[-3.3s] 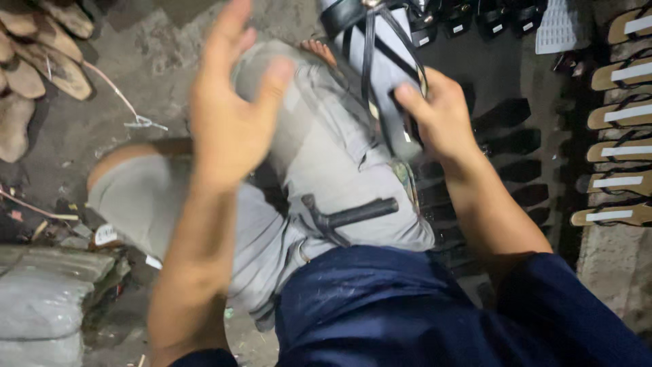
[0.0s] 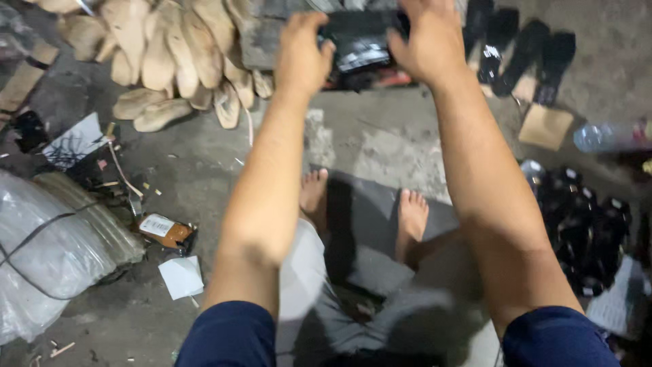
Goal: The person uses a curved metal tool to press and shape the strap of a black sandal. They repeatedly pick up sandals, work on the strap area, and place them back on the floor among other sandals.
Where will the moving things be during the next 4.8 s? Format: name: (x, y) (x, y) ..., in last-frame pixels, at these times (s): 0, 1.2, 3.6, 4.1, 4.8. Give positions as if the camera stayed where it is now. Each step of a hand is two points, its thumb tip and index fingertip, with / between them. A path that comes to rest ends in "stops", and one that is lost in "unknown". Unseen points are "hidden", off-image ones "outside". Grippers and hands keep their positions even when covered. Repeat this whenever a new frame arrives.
black rubber sole: hidden (350, 15) (445, 80) (472, 322) (445, 305)
left hand: (336, 43)/(327, 20) (327, 25)/(319, 12) (386, 90)/(385, 79) (418, 273)/(416, 270) (458, 257)/(467, 220)
right hand: (395, 41)/(401, 8) (394, 49)/(404, 32) unknown

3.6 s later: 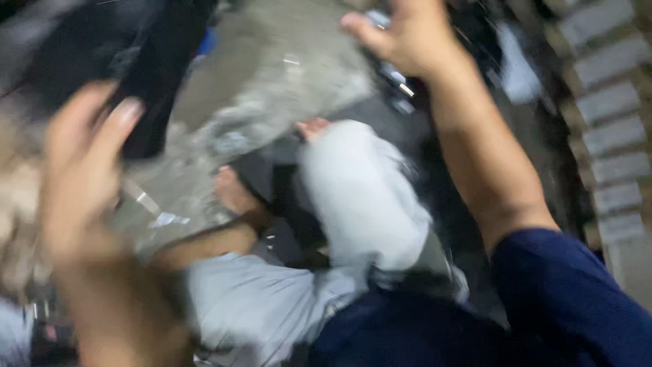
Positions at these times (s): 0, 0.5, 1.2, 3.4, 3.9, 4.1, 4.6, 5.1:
black sandal with tan underside: hidden hidden outside (127, 0) outside (268, 117) (328, 271) (332, 354)
black rubber sole: (158, 76) (410, 226) (378, 237) (378, 237) (378, 237) (378, 237) (420, 213) (451, 263)
left hand: (142, 122)/(134, 110) (347, 226)/(345, 222) (346, 199)/(320, 167) (287, 150)/(249, 130) (173, 117)/(93, 114) (121, 144)/(81, 100) (285, 228)/(256, 194) (306, 341)/(270, 308)

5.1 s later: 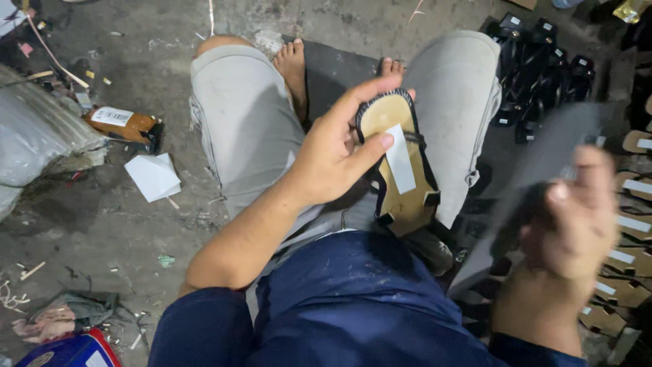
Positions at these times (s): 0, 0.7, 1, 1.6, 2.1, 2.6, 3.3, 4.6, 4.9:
black sandal with tan underside: (399, 163) (395, 153) (398, 151) (393, 163) (403, 120) (417, 150) (435, 148) (427, 186) (445, 188)
black rubber sole: (525, 194) (417, 217) (420, 215) (417, 220) (402, 164) (434, 182) (436, 189) (432, 206) (435, 207)
left hand: (389, 137)/(394, 81) (368, 172)/(408, 130) (375, 174)/(408, 133) (393, 190)/(407, 141) (311, 136)/(295, 91) (389, 228)/(380, 171) (400, 193)/(386, 162) (420, 220)/(430, 192) (414, 204)/(422, 182)
right hand: (552, 195)/(543, 177) (436, 195)/(442, 166) (436, 192)/(442, 166) (428, 203)/(432, 170) (470, 214)/(475, 185) (475, 147)/(483, 143) (475, 169)/(484, 151) (451, 214)/(461, 202) (470, 209)/(492, 190)

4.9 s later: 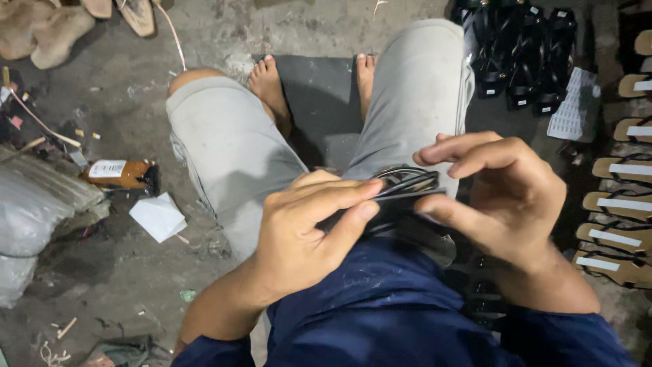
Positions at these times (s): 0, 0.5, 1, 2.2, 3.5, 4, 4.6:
black sandal with tan underside: (399, 183) (398, 191) (368, 158) (341, 122) (376, 128) (479, 175) (491, 244)
black rubber sole: (399, 202) (400, 205) (373, 179) (338, 108) (382, 123) (491, 172) (504, 200)
left hand: (371, 207)/(373, 184) (371, 211)/(375, 188) (368, 152)/(345, 141) (416, 136)/(424, 111) (415, 137)/(410, 122) (468, 179)/(467, 154) (466, 282)/(464, 250)
right hand: (430, 200)/(449, 175) (441, 188)/(448, 179) (399, 182)/(411, 157) (418, 143)/(428, 120) (436, 143)/(430, 129) (528, 197)/(520, 170) (494, 290)/(496, 245)

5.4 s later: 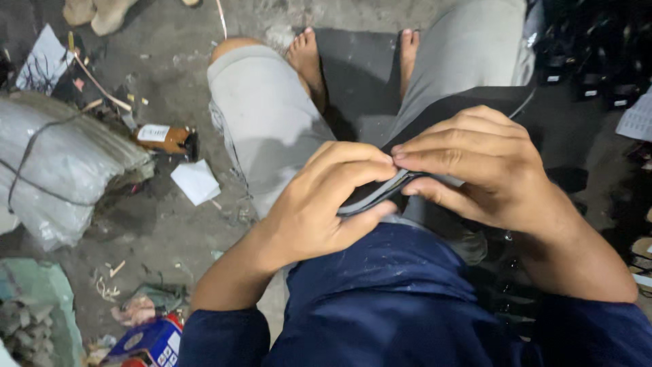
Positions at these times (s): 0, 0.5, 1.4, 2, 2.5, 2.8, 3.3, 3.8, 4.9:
black sandal with tan underside: (407, 175) (393, 186) (404, 92) (392, 89) (356, 142) (360, 153) (355, 167) (359, 147) (399, 159)
black rubber sole: (433, 127) (413, 133) (411, 127) hidden hidden hidden hidden (378, 160) (412, 167)
black-handled metal hammer: (448, 191) (448, 191) (448, 191) (448, 191) (448, 191) (448, 191) (448, 191) (448, 191) (468, 226)
left hand: (390, 208)/(380, 173) (397, 202)/(381, 182) (333, 140)/(342, 124) (385, 143)/(391, 143) (338, 150)/(340, 135) (341, 164)/(344, 138) (331, 145)/(336, 142) (383, 165)/(337, 70) (395, 229)/(393, 107)
right hand: (406, 192)/(403, 158) (395, 196)/(401, 181) (394, 210)/(402, 188) (402, 147)/(398, 127) (383, 177)/(378, 164) (388, 183)/(384, 173) (392, 197)/(388, 187) (415, 219)/(405, 175) (432, 243)/(432, 230)

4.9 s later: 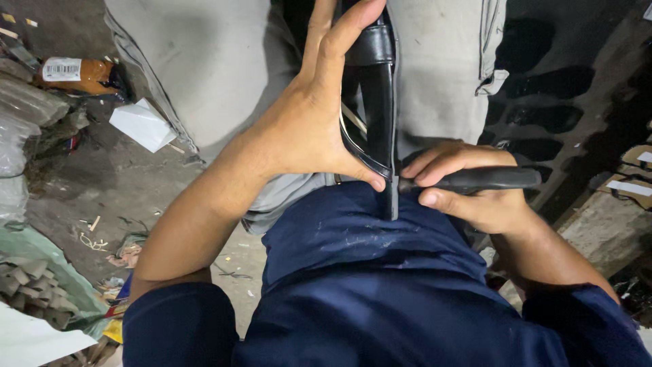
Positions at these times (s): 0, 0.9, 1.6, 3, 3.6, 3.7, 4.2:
black sandal with tan underside: (375, 97) (376, 108) (378, 107) (380, 115) (374, 100) (373, 95) (374, 125)
black rubber sole: (394, 107) (395, 118) (400, 119) (411, 128) (409, 100) (412, 98) (408, 132)
black-handled metal hammer: (469, 180) (470, 168) (476, 195) hidden hidden hidden hidden
left hand: (377, 187)/(358, 14) (388, 178)/(380, 43) (387, 171)/(395, 53) (393, 145)/(408, 65) (394, 153)/outside (397, 154)/outside (402, 171)/(390, 49)
right hand: (422, 200)/(423, 184) (421, 194)/(420, 179) (404, 186)/(412, 174) (442, 173)/(443, 155) (440, 157)/(444, 142) (433, 159)/(441, 147) (446, 174)/(452, 161)

